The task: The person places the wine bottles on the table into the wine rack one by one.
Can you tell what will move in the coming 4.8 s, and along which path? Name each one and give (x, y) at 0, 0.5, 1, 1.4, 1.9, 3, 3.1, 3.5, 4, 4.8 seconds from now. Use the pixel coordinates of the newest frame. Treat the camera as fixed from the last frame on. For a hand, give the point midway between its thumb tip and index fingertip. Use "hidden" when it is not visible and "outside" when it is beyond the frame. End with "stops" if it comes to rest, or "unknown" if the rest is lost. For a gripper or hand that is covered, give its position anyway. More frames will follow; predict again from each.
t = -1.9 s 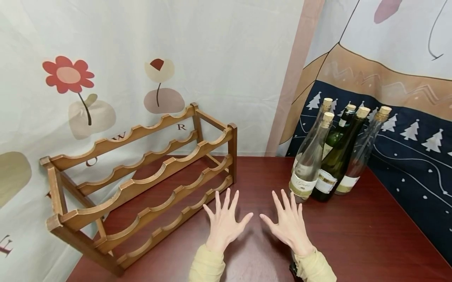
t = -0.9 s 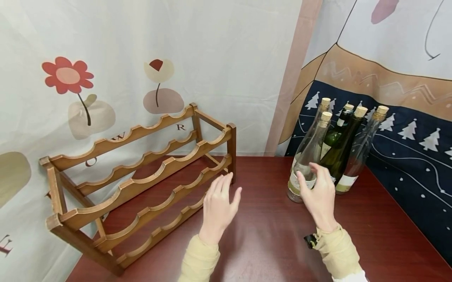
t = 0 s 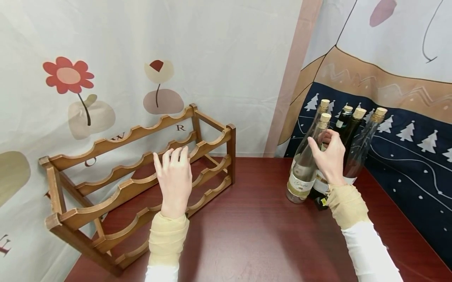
clear glass wine bottle with cork: (305, 163) (305, 163) (305, 163) (306, 163) (306, 164) (305, 167) (304, 168) (302, 170) (297, 174) (288, 177)
right hand: (312, 135) (307, 136) (304, 136) (306, 137) (307, 139) (315, 139) (315, 139) (316, 141) (314, 145) (309, 148)

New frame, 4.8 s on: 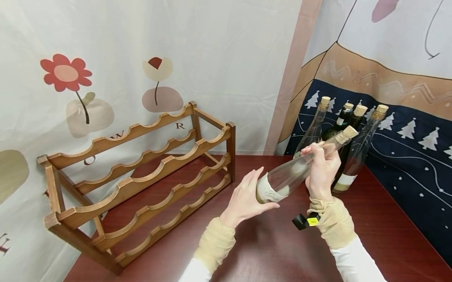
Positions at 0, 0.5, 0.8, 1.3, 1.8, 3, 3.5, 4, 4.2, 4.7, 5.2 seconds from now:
clear glass wine bottle with cork: (288, 175) (287, 177) (286, 177) (286, 178) (284, 179) (276, 182) (270, 182) (268, 183) (268, 184) (268, 187) (268, 190)
left hand: (265, 187) (267, 190) (267, 190) (267, 190) (266, 191) (257, 191) (250, 191) (248, 192) stops
right hand: (309, 146) (307, 148) (307, 148) (307, 149) (306, 151) (294, 164) (296, 178) (294, 170) (290, 172) (290, 176) (293, 184)

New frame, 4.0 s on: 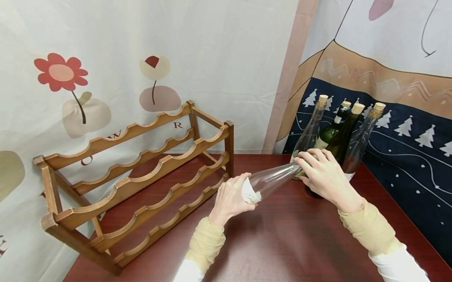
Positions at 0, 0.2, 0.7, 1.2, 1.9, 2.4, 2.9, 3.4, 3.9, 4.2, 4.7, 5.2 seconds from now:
clear glass wine bottle with cork: (267, 182) (267, 183) (266, 186) (266, 188) (266, 191) (267, 191) (267, 190) (267, 188) (265, 187) (262, 188) (256, 189) (247, 187)
left hand: (247, 191) (247, 191) (247, 192) (247, 193) (247, 195) (248, 195) (249, 191) (213, 159) (180, 150) (179, 154) (179, 155) unknown
right hand: (293, 169) (289, 170) (288, 175) (291, 183) (292, 187) (294, 192) (294, 193) (294, 193) (291, 195) (286, 198) (278, 200) (266, 200)

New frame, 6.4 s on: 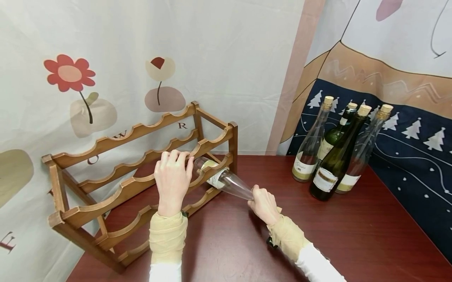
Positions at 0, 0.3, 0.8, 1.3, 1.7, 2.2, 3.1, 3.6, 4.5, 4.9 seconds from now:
clear glass wine bottle with cork: (230, 182) (228, 181) (223, 177) (219, 176) (216, 174) (212, 172) stops
right hand: (247, 199) (243, 198) (236, 196) (230, 195) (227, 193) (223, 191) (220, 188) (220, 187) (222, 190) (225, 192)

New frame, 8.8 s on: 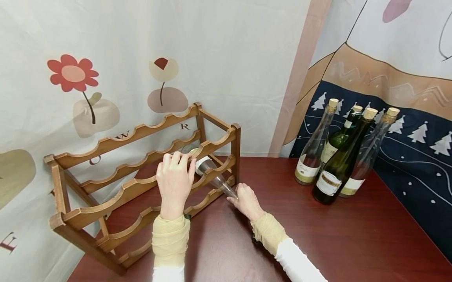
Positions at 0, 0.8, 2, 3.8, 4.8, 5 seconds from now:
right hand: (226, 197) (226, 196) (227, 195) (234, 189) (293, 141) (307, 132)

